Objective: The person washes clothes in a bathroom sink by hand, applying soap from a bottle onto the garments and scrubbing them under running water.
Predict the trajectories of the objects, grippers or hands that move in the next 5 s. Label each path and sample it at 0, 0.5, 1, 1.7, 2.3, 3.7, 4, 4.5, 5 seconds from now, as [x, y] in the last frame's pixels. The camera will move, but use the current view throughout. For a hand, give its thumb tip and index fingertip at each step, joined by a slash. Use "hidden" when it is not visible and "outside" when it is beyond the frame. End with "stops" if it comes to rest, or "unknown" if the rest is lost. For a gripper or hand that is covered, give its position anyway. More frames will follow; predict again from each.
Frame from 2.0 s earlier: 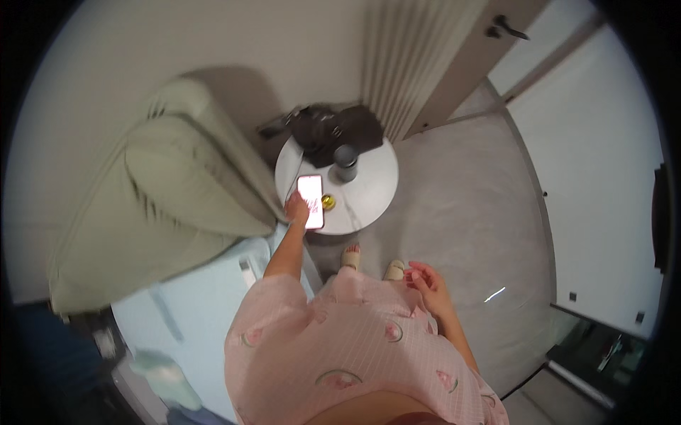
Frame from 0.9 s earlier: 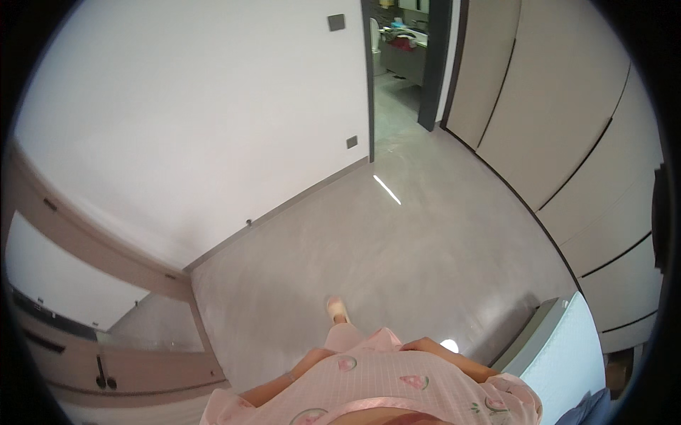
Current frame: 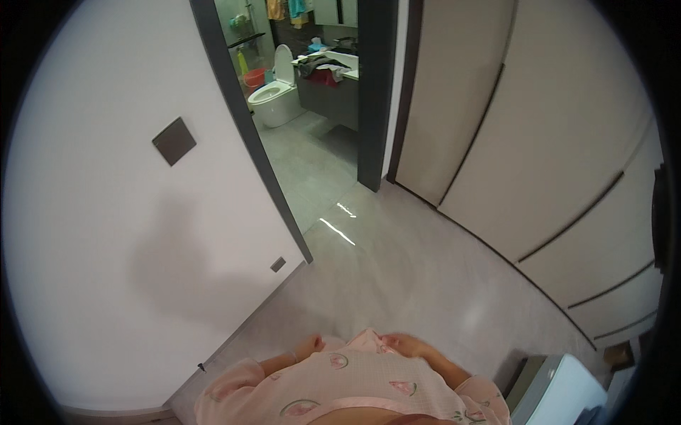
dark gray shorts: [316, 65] [316, 65] [316, 65] [316, 65] [316, 65] [318, 64] [312, 44] [327, 59] [381, 61]
dark pink T-shirt: [323, 78] [323, 78] [323, 78] [323, 78] [323, 78] [323, 78] [323, 78] [326, 72] [366, 68]
light gray garment: [338, 72] [338, 72] [338, 72] [338, 72] hidden [331, 93] [333, 65] [311, 64] [397, 55]
cream cloth garment: hidden hidden hidden [347, 78] [347, 78] [347, 78] [342, 73] [336, 68] hidden
left hand: [324, 343]/[321, 343] [349, 163]/[346, 164] [318, 124]/[318, 126] [290, 74]/[289, 74] [285, 67]/[285, 68] [308, 66]/[306, 65] [304, 42]/[304, 42] [329, 62]/[334, 61] [335, 58]/[339, 61]
right hand: [384, 340]/[380, 337] [408, 32]/[338, 35] [354, 13]/[342, 12] [309, 53]/[312, 49] [293, 72]/[294, 69] [337, 73]/[351, 80] [340, 60]/[344, 63] [336, 60]/[336, 68] [384, 56]/[395, 54]

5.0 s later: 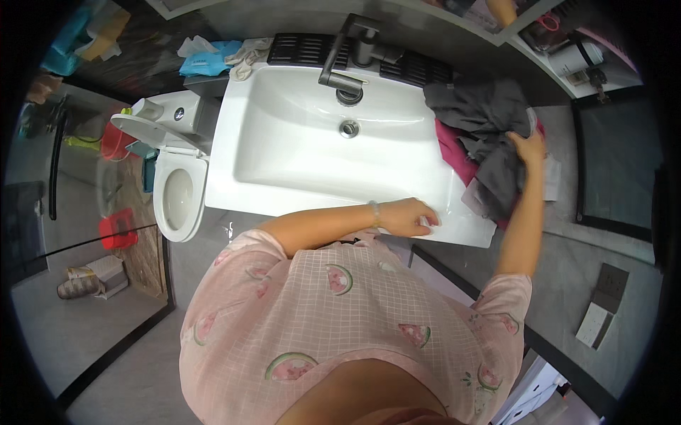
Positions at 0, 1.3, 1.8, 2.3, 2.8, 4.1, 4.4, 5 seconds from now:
dark gray shorts: [492, 133] [492, 130] [492, 130] [492, 130] [492, 130] [492, 130] [492, 130] [520, 160]
dark pink T-shirt: [455, 151] [497, 132] stops
light gray garment: [549, 178] [521, 174] stops
left hand: [429, 232]/[434, 225] [305, 153]/[308, 152] [315, 130]/[323, 132] [307, 137]/[315, 141] [327, 144]/[328, 151] [336, 152]/[330, 138] [322, 130]/[318, 148] [430, 143]/[418, 136]
right hand: [509, 133]/[526, 126] [439, 51]/[429, 48] [349, 105]/[358, 108] [359, 133]/[365, 135] [371, 131]/[378, 135] [417, 103]/[426, 83] [386, 124]/[387, 107] [562, 206]/[573, 200]

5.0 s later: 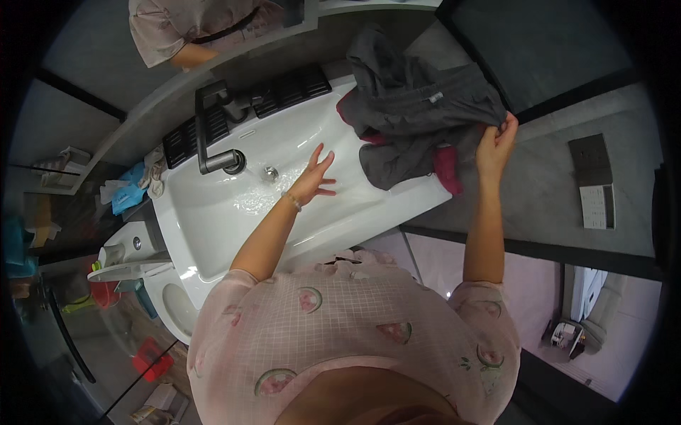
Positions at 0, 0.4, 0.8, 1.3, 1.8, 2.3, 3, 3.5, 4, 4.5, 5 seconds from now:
dark gray shorts: [420, 112] [457, 210] [450, 188] [455, 192] [487, 180] [466, 175] [477, 183] [479, 183] [483, 181] [495, 213] [436, 347]
light gray garment: [432, 121] [432, 121] [425, 157] [425, 133] [429, 119] stops
left hand: [333, 153]/[325, 150] [440, 215]/[442, 185] [401, 175]/[403, 169] [417, 148]/[427, 125] [403, 150]/[407, 127] [381, 107]/[394, 110] [435, 181]/[460, 143] [425, 35]/[429, 53] [396, 47]/[392, 56] [484, 177]/[510, 151] outside
right hand: [493, 122]/[501, 108] [470, 230]/[469, 213] [447, 198]/[468, 194] [476, 207]/[475, 193] [539, 201]/[535, 177] [531, 203]/[522, 184] [544, 181]/[530, 163] [573, 219]/[566, 218] [582, 220]/[574, 213] [590, 233]/[596, 209] outside

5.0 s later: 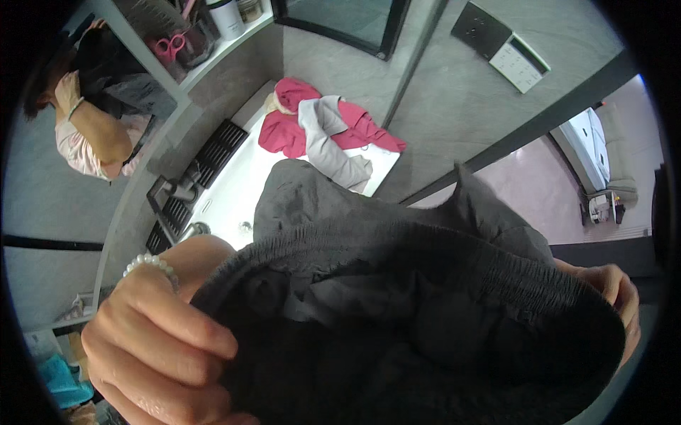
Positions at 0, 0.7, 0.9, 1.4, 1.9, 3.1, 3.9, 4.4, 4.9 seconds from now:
dark gray shorts: [404, 297] [346, 247] [428, 129] [493, 125] [335, 116] [337, 165] [329, 162] stops
white foam pump bottle: [226, 18] [226, 18] [226, 18] [226, 18] [226, 18] [226, 18] [226, 18] outside outside
left hand: outside [466, 128]/[467, 37] [329, 143]/[333, 88] [402, 167]/[414, 109] outside [335, 197]/[329, 172] [308, 174]/[302, 167] [250, 243]/[247, 244] [242, 158]/[219, 153]
right hand: [621, 336]/[624, 338] [411, 143]/[436, 87] [548, 45]/[523, 27] [594, 47]/[578, 28] [509, 46]/[500, 36] [362, 176]/[355, 151] [229, 23]/outside outside outside

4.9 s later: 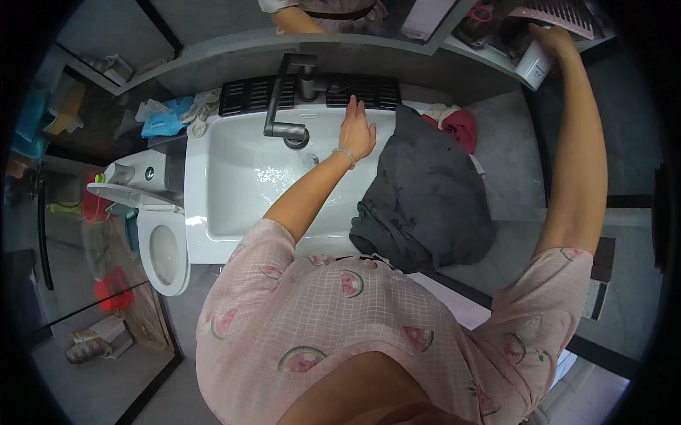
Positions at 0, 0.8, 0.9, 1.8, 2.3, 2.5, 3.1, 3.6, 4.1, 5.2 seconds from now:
dark pink T-shirt: [459, 130] [459, 130] [459, 130] [459, 130] [459, 130] [459, 130] [459, 130] [463, 132] [502, 147] [572, 161]
white foam pump bottle: [535, 64] [547, 84] [548, 95] [436, 253] [439, 224] [443, 224] [426, 258] [434, 260] [470, 263] [492, 253]
left hand: [372, 125]/[359, 101] [516, 55]/[526, 43] [518, 49]/[524, 40] [389, 239]/[403, 222] [383, 243]/[393, 229] [383, 246]/[392, 231] [384, 243]/[392, 228] [452, 128]/[438, 118] [539, 112]/[536, 111] unknown
right hand: [528, 25]/[539, 36] [539, 49]/[576, 44] [541, 62]/[577, 56] [435, 234]/[455, 220] [437, 201]/[455, 187] [444, 201]/[462, 190] [421, 239]/[437, 223] [428, 249]/[464, 233] [465, 250]/[485, 234] [478, 244]/[509, 215]

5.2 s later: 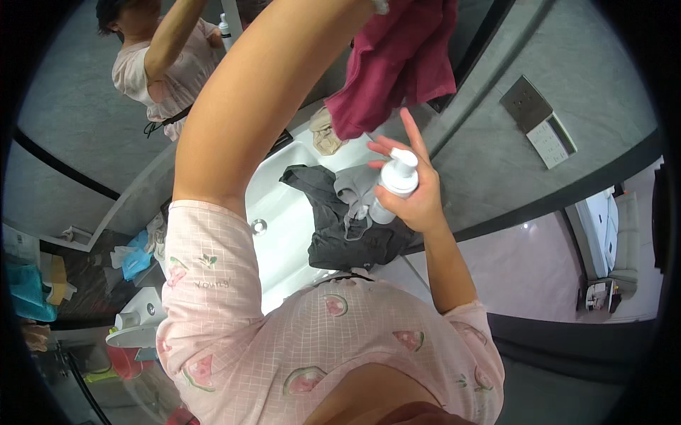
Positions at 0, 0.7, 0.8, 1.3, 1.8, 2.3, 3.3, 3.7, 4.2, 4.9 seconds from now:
dark pink T-shirt: [396, 58] [403, 139] [430, 123] [454, 95] [415, 105] [395, 126] [474, 126] [460, 146] [385, 198] [356, 213]
white foam pump bottle: [394, 186] [561, 142] [588, 149] [629, 139] [600, 209] [535, 91] [640, 184] [637, 222] [519, 145] [409, 250]
left hand: outside [332, 18]/[327, 6] [348, 6]/[349, 2] outside outside outside outside outside [323, 70]/[328, 76] [319, 220]/[310, 231]
right hand: [382, 189]/[384, 146] [567, 115]/[571, 88] [582, 121]/[582, 94] [620, 117]/[626, 84] [599, 214]/[588, 165] [537, 51]/[527, 31] unknown

